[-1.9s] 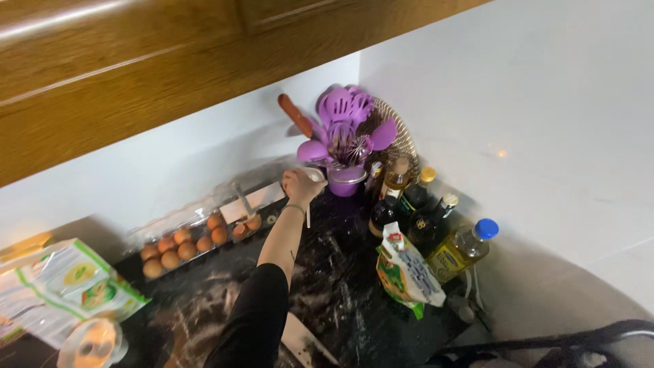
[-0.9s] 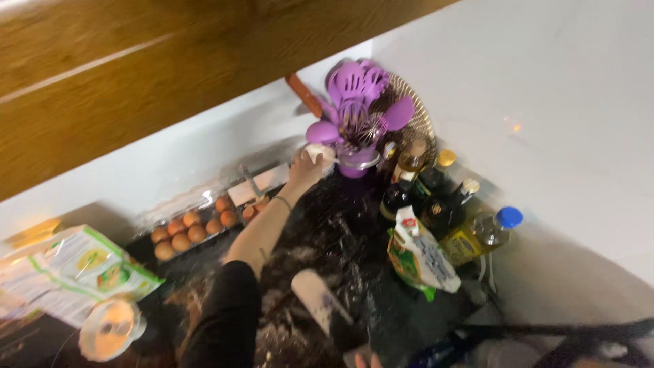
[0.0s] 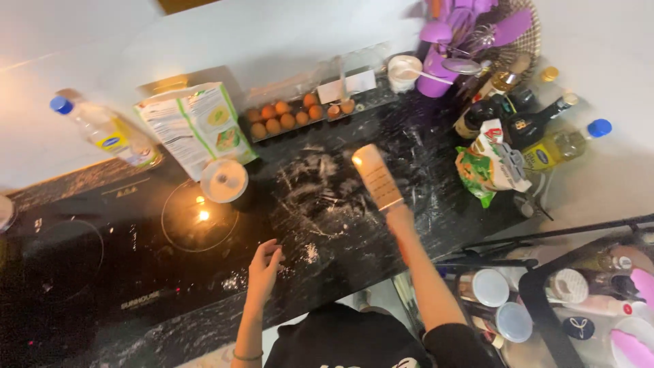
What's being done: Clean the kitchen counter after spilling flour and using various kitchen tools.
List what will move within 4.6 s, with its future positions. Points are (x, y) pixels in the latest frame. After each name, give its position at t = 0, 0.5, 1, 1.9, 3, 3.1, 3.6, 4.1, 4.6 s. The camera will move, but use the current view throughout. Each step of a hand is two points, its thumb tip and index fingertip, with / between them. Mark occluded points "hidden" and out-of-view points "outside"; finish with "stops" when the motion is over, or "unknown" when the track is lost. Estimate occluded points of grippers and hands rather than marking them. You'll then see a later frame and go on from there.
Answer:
perforated metal spatula with wooden handle: (387, 199) (424, 211) (409, 233) (443, 187) (341, 195) (344, 179) (330, 170) (354, 185) (337, 283)
left hand: (277, 252)/(275, 241) (262, 276)/(259, 263) (272, 273)/(271, 259) (263, 307)/(258, 294) (279, 319)/(269, 308) (280, 314)/(270, 304) (285, 289)/(275, 278) (300, 293)/(293, 282) (271, 309)/(266, 300)
right hand: (390, 211)/(394, 216) (421, 222)/(425, 235) (405, 244)/(405, 256) (430, 198)/(429, 204) (350, 192)/(354, 186) (353, 185)/(357, 183) (336, 172)/(341, 162) (367, 204)/(373, 190) (365, 280)/(350, 277)

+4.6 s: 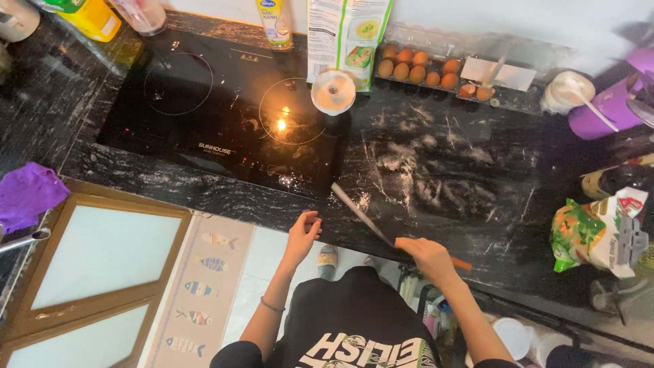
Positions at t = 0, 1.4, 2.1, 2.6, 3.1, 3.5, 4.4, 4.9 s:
perforated metal spatula with wooden handle: (386, 237) (397, 227) (402, 203) (441, 217) (435, 256) (453, 245) (447, 234) (466, 204)
left hand: (318, 223)/(317, 213) (325, 221)/(324, 211) (343, 215)/(344, 205) (395, 214)/(401, 201) (438, 174)/(451, 158) (462, 190)/(477, 184) (466, 233)/(488, 223) (384, 170)/(385, 142)
right hand: (413, 251)/(402, 240) (415, 245)/(407, 231) (405, 227)/(407, 219) (436, 233)/(419, 219) (436, 277)/(414, 263) (444, 266)/(474, 250) (446, 270)/(467, 259) (457, 231)/(457, 231)

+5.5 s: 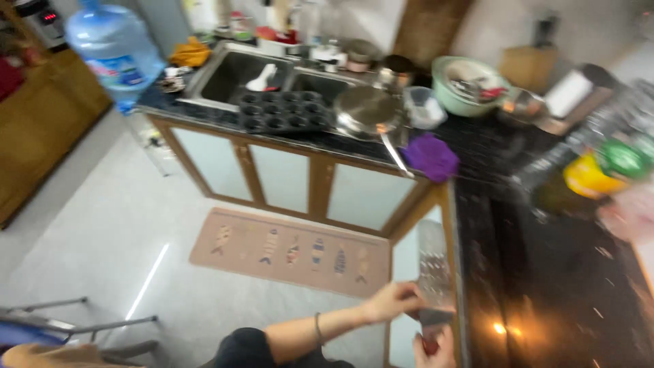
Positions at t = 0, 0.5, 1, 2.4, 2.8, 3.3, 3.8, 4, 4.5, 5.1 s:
perforated metal spatula with wooden handle: (435, 302) (252, 163) (215, 110) (242, 113) (250, 150) hidden hidden hidden hidden hidden
left hand: (420, 303)/(418, 307) (233, 161)/(238, 164) (212, 117)/(214, 120) (213, 70)/(213, 64) (217, 81)/(217, 81) (306, 134)/(310, 124) (311, 228)/(326, 227) (311, 280)/(331, 287) outside outside
right hand: (416, 340)/(436, 325) (285, 204)/(289, 179) (231, 131)/(233, 108) (248, 128)/(257, 119) (260, 147)/(270, 140) (282, 87)/(291, 85) (231, 305)/(250, 310) outside outside outside

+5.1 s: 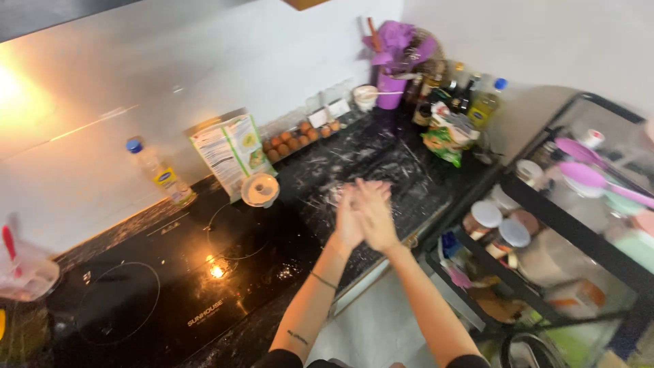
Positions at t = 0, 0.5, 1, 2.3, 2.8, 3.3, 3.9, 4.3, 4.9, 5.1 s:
left hand: (349, 189)/(362, 179) (290, 248)/(280, 230) (305, 244)/(288, 240) unknown
right hand: (359, 209)/(352, 193) (423, 179)/(435, 173) (367, 184)/(375, 170) (349, 166)/(349, 152) (376, 134)/(380, 124) (349, 172)/(340, 161) (329, 175)/(321, 166) (340, 142)/(340, 135) (328, 187)/(316, 187) (355, 156)/(344, 156)

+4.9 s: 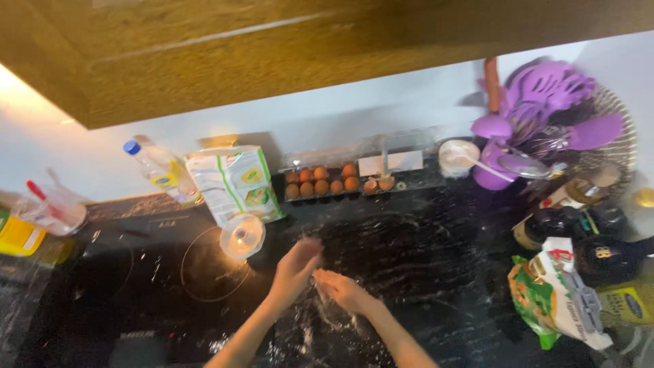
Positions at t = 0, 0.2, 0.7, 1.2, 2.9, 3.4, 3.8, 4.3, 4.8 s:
white and green plastic pouch: (233, 184) (233, 184) (233, 184) (233, 184) (233, 184) (233, 184) (233, 184) (233, 184) (266, 170)
thin translucent plastic utensil: (384, 158) (384, 158) (385, 145) (279, 194) (145, 272) outside (27, 207) outside hidden
left hand: (318, 257)/(317, 242) (381, 177)/(373, 173) (389, 144)/(382, 148) (259, 194)/(263, 197) (152, 282)/(162, 276) (15, 239)/(19, 238) (40, 200)/(45, 204) (131, 194)/(122, 179) (246, 154)/(249, 146)
right hand: (326, 284)/(319, 270) (378, 271)/(372, 255) (417, 290)/(410, 273) (366, 231)/(375, 216) (359, 247)/(349, 240) unknown

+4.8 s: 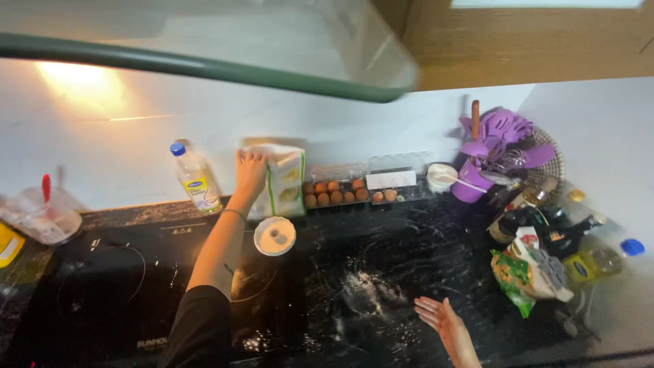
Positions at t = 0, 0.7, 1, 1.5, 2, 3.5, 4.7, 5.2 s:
white and green plastic pouch: (276, 182) (366, 304) (364, 334) (359, 344) outside outside outside outside
left hand: (262, 166)/(265, 160) (335, 307)/(344, 295) outside/(345, 358) outside outside outside outside outside
right hand: (449, 295)/(423, 296) (372, 286)/(380, 279) (379, 285)/(386, 286) (370, 288)/(376, 286) (413, 257)/(404, 254) (398, 313)/(396, 296) (323, 310)/(312, 294) (323, 254)/(319, 242)

